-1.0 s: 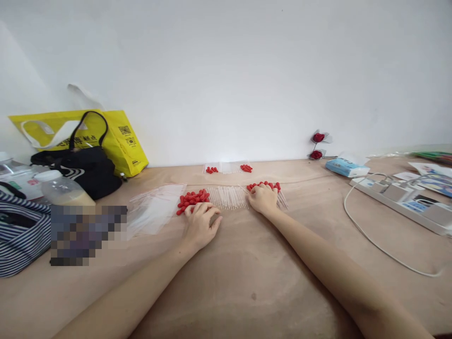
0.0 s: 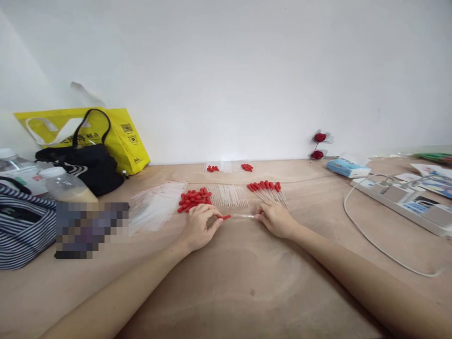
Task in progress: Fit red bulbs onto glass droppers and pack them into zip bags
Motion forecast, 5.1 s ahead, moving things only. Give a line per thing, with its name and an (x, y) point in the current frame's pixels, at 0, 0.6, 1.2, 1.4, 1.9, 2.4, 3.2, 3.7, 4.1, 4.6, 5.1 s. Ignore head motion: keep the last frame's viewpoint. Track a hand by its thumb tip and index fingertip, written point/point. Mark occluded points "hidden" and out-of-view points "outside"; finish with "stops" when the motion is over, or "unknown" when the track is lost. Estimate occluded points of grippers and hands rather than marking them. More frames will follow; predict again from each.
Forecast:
red rubber bulb: (225, 218) (230, 225) (227, 219) (228, 219) (229, 225) (231, 230) (229, 226) (231, 228) (242, 193) (272, 190) hidden
clear glass dropper tube: (245, 217) (242, 224) (240, 218) (239, 218) (239, 224) (239, 227) (239, 224) (239, 227) (252, 200) hidden hidden
left hand: (220, 218)/(221, 218) (229, 225)/(232, 225) (225, 220)/(233, 215) (226, 220)/(234, 217) (229, 223)/(233, 225) (233, 226)/(236, 230) (232, 227)/(233, 223) (233, 227)/(234, 230) (226, 220)/(225, 204) (220, 217)/(221, 212) (218, 216)/(220, 213)
right hand: (256, 214)/(258, 216) (245, 223)/(250, 222) (248, 217)/(243, 216) (245, 218)/(242, 219) (245, 225)/(241, 226) (249, 227)/(242, 228) (243, 226)/(241, 226) (242, 228)/(240, 228) (257, 204)/(254, 203) (270, 193)/(269, 194) (256, 193)/(258, 196)

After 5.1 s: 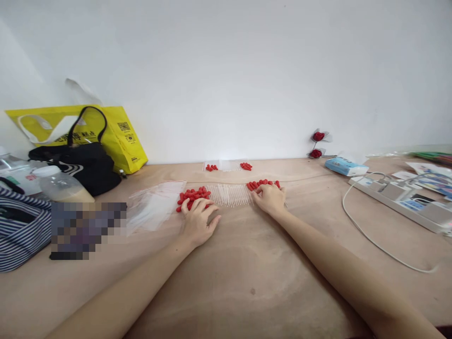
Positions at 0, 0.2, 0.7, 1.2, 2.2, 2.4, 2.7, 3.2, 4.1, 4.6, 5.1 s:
red rubber bulb: hidden hidden hidden (218, 205) (227, 219) (226, 225) (230, 223) (227, 217) (230, 225) (227, 221) (259, 179)
clear glass dropper tube: hidden hidden hidden (244, 219) (246, 217) (245, 215) (244, 215) (239, 217) (239, 224) (238, 220) (266, 190)
left hand: (218, 215)/(219, 212) (211, 207)/(210, 203) (204, 195)/(203, 197) (214, 206)/(216, 207) (223, 220)/(225, 220) (225, 228)/(230, 220) (230, 224)/(233, 222) (230, 218)/(231, 218) (233, 224)/(234, 227) (227, 219)/(230, 221) (222, 215)/(223, 205)
right hand: (255, 192)/(257, 195) (252, 194)/(254, 199) (254, 193)/(256, 195) (252, 223)/(255, 223) (248, 216)/(250, 218) (248, 216)/(246, 215) (247, 217)/(244, 217) (246, 220)/(240, 221) (244, 224)/(237, 226) (245, 220)/(243, 222) (266, 191)/(266, 197)

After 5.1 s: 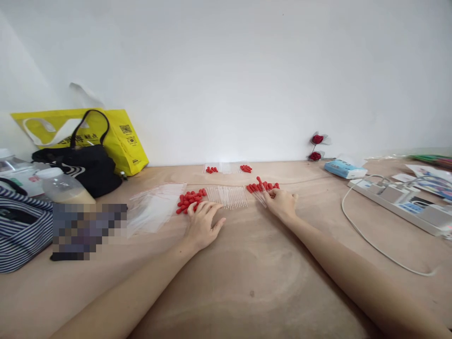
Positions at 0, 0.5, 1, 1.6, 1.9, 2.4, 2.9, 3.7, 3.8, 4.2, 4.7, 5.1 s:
red rubber bulb: hidden hidden hidden (225, 224) (222, 220) (225, 218) (223, 218) (229, 229) (229, 226) (227, 221) (247, 189) (246, 188)
clear glass dropper tube: hidden hidden hidden hidden (244, 188) (240, 216) (235, 220) (238, 227) (238, 226) (240, 223) (253, 196) hidden
left hand: (222, 217)/(223, 207) (214, 208)/(211, 207) (212, 206)/(209, 210) (227, 224)/(227, 224) (223, 221)/(226, 222) (223, 219)/(230, 216) (225, 217)/(227, 219) (232, 228)/(234, 231) (232, 228)/(234, 227) (228, 222)/(230, 218) (210, 210)/(210, 205) (208, 207)/(209, 202)
right hand: (265, 194)/(266, 200) (264, 194)/(267, 199) (249, 193)/(251, 198) (246, 193)/(249, 196) (250, 196)/(249, 197) (255, 220)/(243, 216) (244, 226)/(239, 225) (247, 228)/(243, 230) (246, 226)/(243, 227) (246, 223)/(245, 223) (253, 197)/(254, 197) (249, 194)/(249, 196)

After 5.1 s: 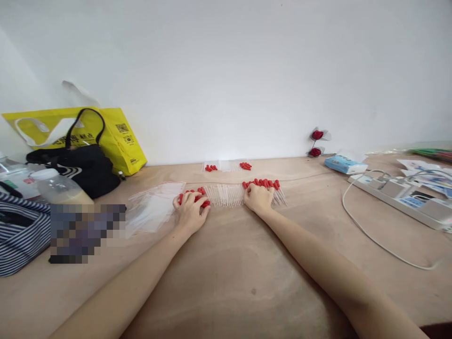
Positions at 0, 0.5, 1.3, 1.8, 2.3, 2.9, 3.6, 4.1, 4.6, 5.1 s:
red rubber bulb: hidden hidden (236, 229) (232, 223) (230, 218) (229, 224) (231, 226) (230, 224) (229, 223) (251, 185)
clear glass dropper tube: hidden hidden (254, 214) (249, 216) (244, 217) (239, 223) (240, 225) (240, 224) (238, 222) (257, 192)
left hand: (208, 206)/(208, 201) (206, 207)/(209, 204) (228, 230)/(239, 231) (234, 224)/(235, 225) (231, 219)/(232, 221) (232, 223)/(232, 226) (234, 227)/(235, 230) (234, 227)/(235, 230) (233, 224)/(234, 226) (208, 204)/(206, 199)
right hand: (249, 191)/(249, 194) (244, 192)/(247, 196) (264, 216)/(254, 213) (256, 219)/(252, 218) (252, 222)/(247, 221) (251, 223)/(244, 225) (251, 224)/(244, 227) (247, 225)/(241, 227) (243, 225)/(239, 225) (257, 191)/(256, 196)

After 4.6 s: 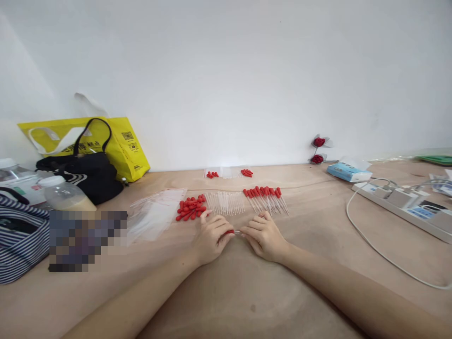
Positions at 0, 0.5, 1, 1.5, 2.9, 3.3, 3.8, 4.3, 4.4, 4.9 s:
red rubber bulb: (230, 232) (253, 192) hidden hidden hidden hidden hidden hidden hidden hidden
clear glass dropper tube: (239, 232) (259, 200) hidden hidden hidden hidden hidden hidden hidden hidden
red rubber bulb: hidden hidden hidden (208, 207) (227, 224) (226, 224) (230, 232) stops
clear glass dropper tube: hidden hidden hidden hidden (241, 222) (238, 225) (239, 231) (239, 233) (239, 233) (242, 231)
left hand: (234, 233)/(235, 235) (209, 212)/(207, 206) (207, 209)/(207, 206) (211, 211)/(213, 209) (227, 225)/(230, 223) (227, 224)/(230, 225) (230, 232)/(233, 234) (233, 234)/(234, 237) (233, 233)/(235, 235) (228, 231)/(230, 234)
right hand: (244, 235)/(240, 234) (258, 199)/(258, 203) (252, 197)/(253, 200) (244, 201)/(247, 203) (247, 223)/(248, 225) (245, 228)/(241, 229) (249, 230)/(243, 233) (245, 233)/(239, 236) (244, 232)/(238, 235) (246, 230)/(242, 232)

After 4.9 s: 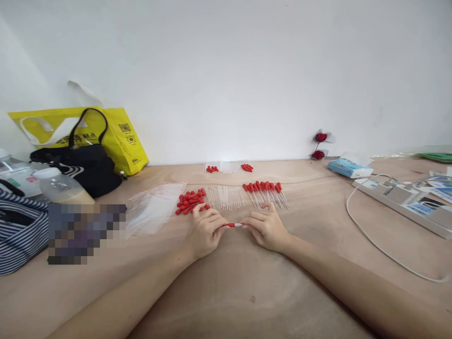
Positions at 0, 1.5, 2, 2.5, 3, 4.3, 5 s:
red rubber bulb: (230, 225) (264, 187) hidden hidden hidden hidden hidden
clear glass dropper tube: hidden hidden hidden (247, 214) (245, 220) (237, 225) (237, 223)
left hand: (228, 225)/(230, 227) (211, 207)/(209, 203) (210, 205)/(211, 205) (219, 225)/(225, 230) (224, 220)/(225, 219) (229, 226)/(232, 229) (229, 224)/(230, 226)
right hand: (246, 225)/(241, 226) (262, 190)/(262, 192) (245, 197)/(246, 198) (257, 215)/(259, 217) (251, 220)/(254, 220) (246, 225)/(238, 227) (244, 224)/(241, 225)

